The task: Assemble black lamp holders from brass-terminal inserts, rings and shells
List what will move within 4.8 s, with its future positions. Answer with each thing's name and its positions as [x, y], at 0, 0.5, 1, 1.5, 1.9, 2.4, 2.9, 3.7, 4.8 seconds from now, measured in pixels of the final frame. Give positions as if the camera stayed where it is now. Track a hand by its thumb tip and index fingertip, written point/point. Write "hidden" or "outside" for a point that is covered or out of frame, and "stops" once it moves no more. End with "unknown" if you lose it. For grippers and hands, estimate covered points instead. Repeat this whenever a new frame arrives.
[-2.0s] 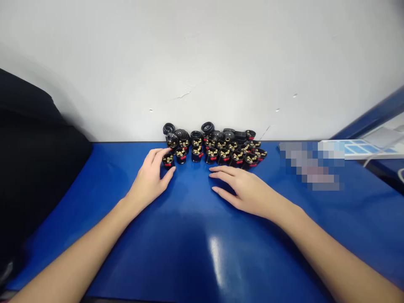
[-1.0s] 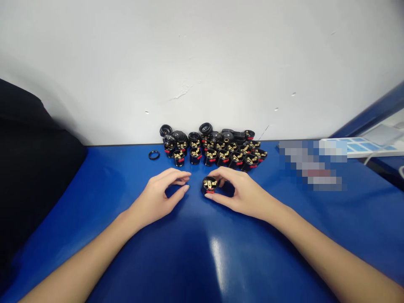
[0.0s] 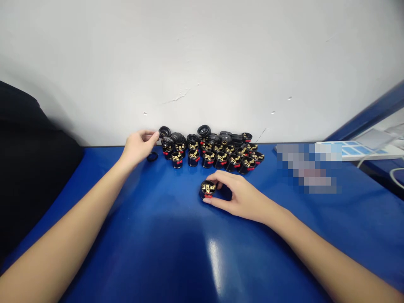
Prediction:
black threaded ring: [152, 157] [152, 157] [152, 157] [152, 157] [152, 157] [152, 157] [152, 157] [154, 160] [187, 183]
black domed end cap: [164, 132] [164, 132] [163, 132] [162, 128] [161, 124] [171, 130] [184, 179] [195, 183] hidden
left hand: [161, 133]/[158, 135] [161, 132]/[160, 136] [159, 132]/[156, 130] [162, 129]/[159, 126] [162, 125]/[158, 122] [168, 133]/[163, 129] [181, 185]/[189, 176] [155, 163]/[159, 162] [191, 194]/[196, 167]
right hand: [205, 200]/[205, 187] [205, 200]/[204, 187] [205, 200]/[204, 187] [205, 200]/[204, 187] [206, 200]/[204, 188] [205, 203]/[203, 188] [206, 208]/[202, 189] [209, 205]/[203, 188] [213, 199]/[206, 186]

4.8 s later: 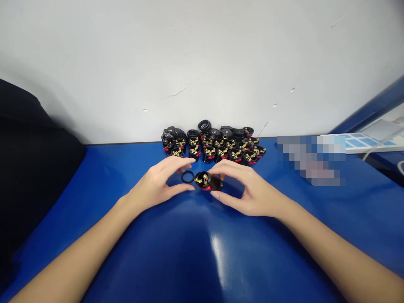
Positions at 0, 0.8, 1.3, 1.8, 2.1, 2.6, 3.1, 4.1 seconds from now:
black lamp holder body with brass terminals and red button: [206, 181] [191, 172] [189, 166] [192, 169] [194, 170] [195, 171] [196, 172] [198, 175]
black threaded ring: [187, 177] [193, 179] [196, 180] [208, 174] [213, 167] [213, 166] [212, 171] [210, 174]
black domed end cap: hidden [205, 179] [219, 188] stops
left hand: [192, 188]/[197, 161] [188, 182]/[190, 169] [188, 175]/[187, 160] [190, 178]/[190, 164] [191, 180]/[192, 165] [192, 181]/[193, 166] [193, 182]/[195, 167] [195, 183]/[197, 169]
right hand: [214, 192]/[207, 179] [212, 182]/[208, 181] [208, 194]/[198, 187] [213, 180]/[213, 182] [216, 173]/[220, 176] [217, 174]/[209, 159] [214, 178]/[212, 165] [211, 183]/[212, 166]

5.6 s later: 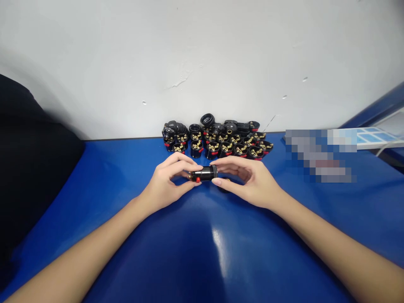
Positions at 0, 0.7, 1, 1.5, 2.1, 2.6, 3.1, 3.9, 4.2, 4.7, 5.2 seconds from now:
left hand: [198, 182]/[202, 170] [200, 185]/[205, 165] [200, 183]/[204, 169] [199, 178]/[200, 165] [199, 179]/[199, 169] [198, 176]/[199, 172] [201, 184]/[200, 164] [202, 186]/[199, 159] [200, 183]/[201, 163] [197, 175]/[197, 163] [200, 184]/[199, 171]

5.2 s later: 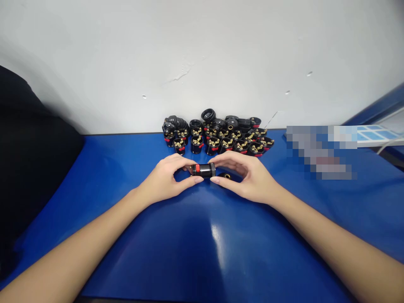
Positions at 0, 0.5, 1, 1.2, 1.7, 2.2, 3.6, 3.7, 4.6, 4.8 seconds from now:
left hand: [200, 179]/[199, 167] [199, 176]/[200, 163] [201, 181]/[201, 157] [200, 177]/[200, 168] [201, 178]/[201, 168] [200, 176]/[200, 172] [201, 177]/[201, 171] [201, 177]/[201, 171] [202, 182]/[200, 163] [200, 176]/[199, 171]

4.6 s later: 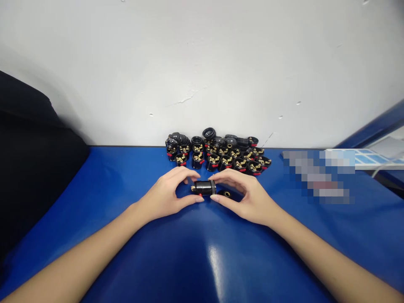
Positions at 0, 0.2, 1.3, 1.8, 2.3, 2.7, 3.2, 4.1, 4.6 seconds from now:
black threaded ring: [213, 187] [212, 188] [213, 188] [213, 187] [212, 188] [213, 189] [213, 189] [197, 190] [202, 192]
black domed end cap: [225, 195] [225, 195] [225, 195] [225, 195] [225, 195] [225, 195] [225, 195] [225, 195] [227, 173]
left hand: [202, 198]/[200, 179] [200, 193]/[199, 187] [203, 201]/[201, 172] [203, 200]/[199, 178] [200, 191]/[201, 187] [202, 194]/[201, 186] [202, 194]/[202, 185] [201, 195]/[202, 174] [203, 198]/[203, 171]
right hand: [213, 197]/[209, 182] [212, 197]/[209, 183] [213, 197]/[208, 182] [213, 197]/[209, 183] [212, 197]/[209, 182] [212, 197]/[209, 182] [212, 198]/[210, 182] [216, 204]/[217, 187] [222, 177]/[220, 169]

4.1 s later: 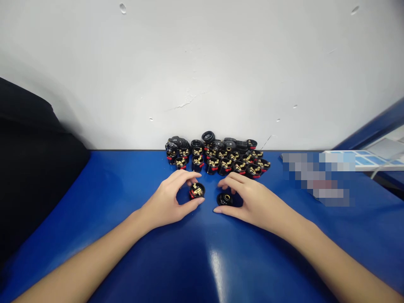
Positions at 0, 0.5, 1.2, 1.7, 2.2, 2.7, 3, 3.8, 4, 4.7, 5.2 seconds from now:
black lamp holder body with brass terminals and red button: [197, 191] [202, 193] [202, 193] [202, 193] [215, 181] [210, 185] [210, 186] stops
black threaded ring: [198, 194] [203, 196] [203, 196] [203, 196] [217, 187] [221, 187] [220, 187] [218, 190] stops
black domed end cap: [225, 199] [228, 176] [211, 191] [197, 179] [189, 176] [188, 185] [191, 186] stops
left hand: [201, 199]/[203, 177] [204, 201]/[203, 174] [203, 199]/[214, 180] [198, 189]/[201, 170] [193, 184]/[197, 163] [199, 194]/[200, 171] [198, 191]/[201, 176] [201, 201]/[202, 182] [200, 201]/[203, 182] [203, 201]/[203, 177] [201, 195]/[203, 185]
right hand: [217, 208]/[218, 190] [223, 180]/[220, 172] [212, 202]/[211, 180] [203, 209]/[207, 169] [213, 191]/[214, 178] [213, 194]/[206, 179] [213, 195]/[212, 181] [212, 199]/[210, 182] [211, 197]/[210, 182] [211, 197]/[209, 185] [212, 194]/[211, 184]

